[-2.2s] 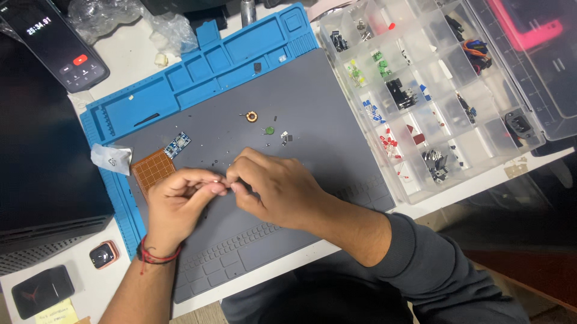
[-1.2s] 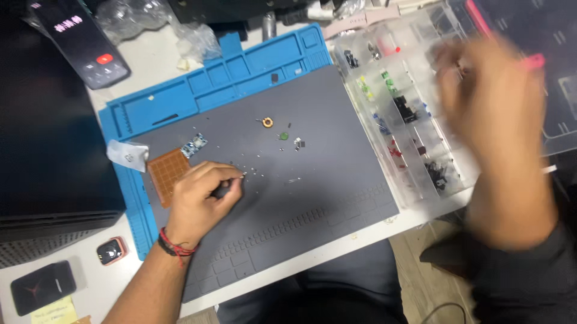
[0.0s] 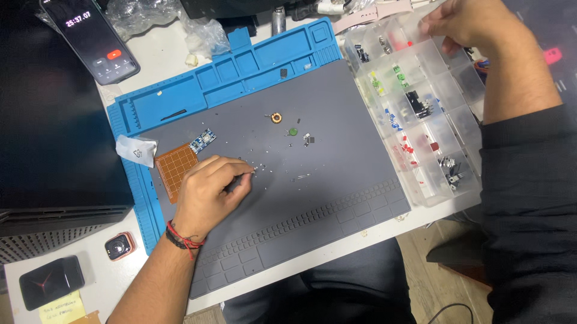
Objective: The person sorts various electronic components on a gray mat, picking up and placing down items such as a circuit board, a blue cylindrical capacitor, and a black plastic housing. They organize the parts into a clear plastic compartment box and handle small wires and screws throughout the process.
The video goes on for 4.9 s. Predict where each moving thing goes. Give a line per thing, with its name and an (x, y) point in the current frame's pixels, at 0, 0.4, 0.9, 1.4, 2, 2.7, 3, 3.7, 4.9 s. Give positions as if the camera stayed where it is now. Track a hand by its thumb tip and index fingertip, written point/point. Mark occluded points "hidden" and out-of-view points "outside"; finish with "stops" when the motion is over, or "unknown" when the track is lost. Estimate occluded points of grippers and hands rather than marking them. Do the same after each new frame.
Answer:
thin metal pin: (303, 176) (303, 176) (303, 176) (303, 176) (303, 176) (303, 176) (304, 174) (276, 169) (270, 182)
left hand: (247, 170)/(250, 173) (249, 170)/(251, 173) (254, 170)/(249, 161) (253, 173)/(253, 165) (248, 164)/(249, 165) (248, 164)/(250, 165) (238, 157)/(243, 154) (248, 169)/(253, 166) (261, 184)/(262, 180)
right hand: (426, 28)/(429, 35) (435, 31)/(436, 16) (358, 122)/(358, 112) (265, 172)/(262, 167) (463, 12)/(483, 22) (389, 69)/(393, 49) (307, 177)/(302, 164) (285, 171)/(287, 168) (272, 185)/(271, 182)

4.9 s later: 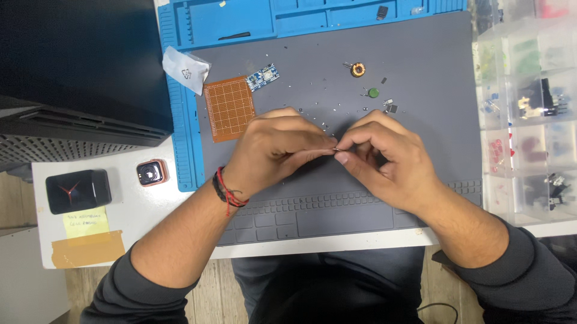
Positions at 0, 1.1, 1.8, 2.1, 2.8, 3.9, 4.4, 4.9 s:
thin metal pin: (335, 150) (343, 145) (354, 124) (336, 134) (339, 140) hidden hidden hidden
left hand: (330, 151)/(334, 147) (337, 152)/(343, 151) (321, 128)/(335, 113) (325, 136)/(340, 124) (331, 141)/(341, 138) (328, 139)/(317, 137) (315, 119)/(312, 125) (318, 124)/(317, 122)
right hand: (340, 155)/(342, 151) (345, 142)/(351, 142) (360, 129)/(355, 119) (346, 139)/(362, 119) (348, 139)/(347, 137) outside unknown

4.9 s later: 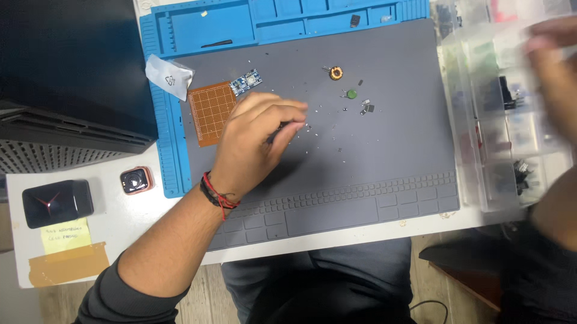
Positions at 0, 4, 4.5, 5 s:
left hand: (302, 121)/(301, 119) (469, 229)/(434, 233) (462, 264)/(433, 253) (351, 209)/(344, 213)

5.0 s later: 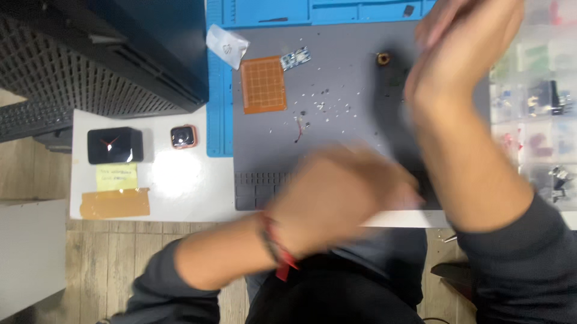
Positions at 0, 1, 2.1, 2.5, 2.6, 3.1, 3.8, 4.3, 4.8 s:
brown perforated circuit board: (263, 84) (263, 84) (282, 67) (277, 67) (273, 62) (272, 34) (369, 67) (397, 30) (364, 20)
small blue circuit module: (295, 59) (277, 75) (284, 79) (278, 84) (275, 79) (302, 80) (354, 84) (379, 37) (353, 28)
left hand: (387, 189)/(380, 193) (276, 81)/(262, 75) (291, 94)/(269, 87) (271, 97)/(262, 85) (268, 93)/(260, 86) (256, 62)/(249, 46) (355, 90)/(363, 78) (357, 38)/(368, 27) (336, 24)/(342, 18)
right hand: outside/(452, 39) (445, 79)/(404, 127) (436, 85)/(402, 135) (440, 83)/(400, 134) (438, 84)/(399, 135) (415, 84)/(385, 134) (384, 81)/(370, 74) (416, 55)/(422, 38) (446, 56)/(454, 40)

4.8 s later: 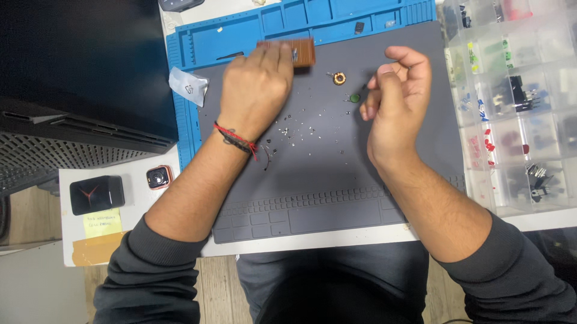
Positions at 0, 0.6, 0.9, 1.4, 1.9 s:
brown perforated circuit board: (292, 53) (247, 19) (227, 28) (212, 30) (249, 35)
small blue circuit module: (294, 55) (236, 23) (236, 27) (236, 34) (236, 42)
left hand: (276, 55)/(281, 48) (223, 37)/(224, 39) (214, 44)/(213, 26) (207, 41)/(203, 34) (229, 53)/(231, 40)
right hand: (385, 72)/(390, 55) (346, 84)/(341, 83) (321, 102)/(312, 94) (280, 58)/(283, 61) (321, 110)/(321, 103)

